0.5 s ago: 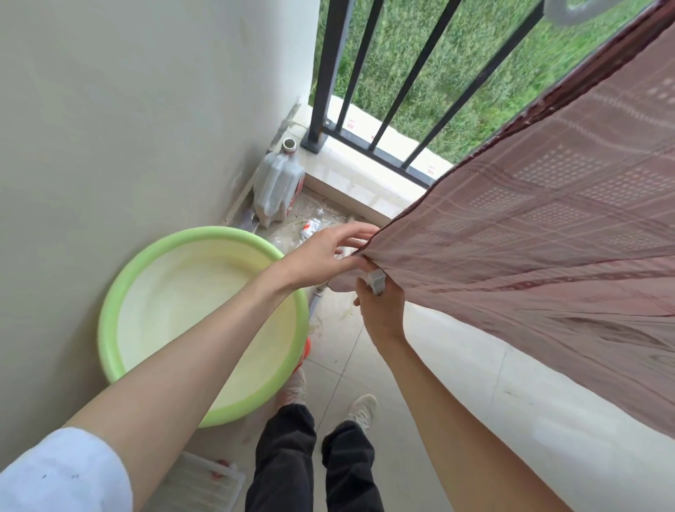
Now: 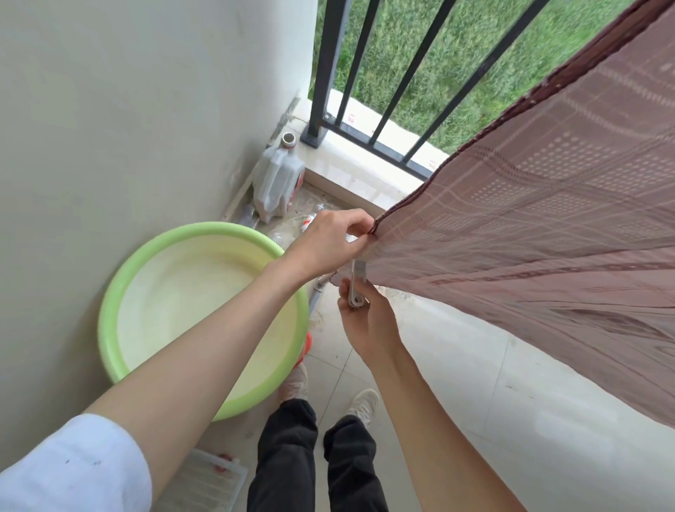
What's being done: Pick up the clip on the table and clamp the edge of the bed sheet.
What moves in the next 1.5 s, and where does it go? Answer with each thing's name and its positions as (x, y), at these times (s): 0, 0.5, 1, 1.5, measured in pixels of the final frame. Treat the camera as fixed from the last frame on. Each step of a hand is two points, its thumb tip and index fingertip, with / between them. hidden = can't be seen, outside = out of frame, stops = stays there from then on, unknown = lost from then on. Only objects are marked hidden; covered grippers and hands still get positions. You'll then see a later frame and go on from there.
gray plastic clip: (358, 283) (351, 278) (356, 263) (355, 254)
right hand: (347, 283)/(348, 275) (347, 286)/(336, 286) (349, 279)/(337, 272) (340, 267)/(337, 263)

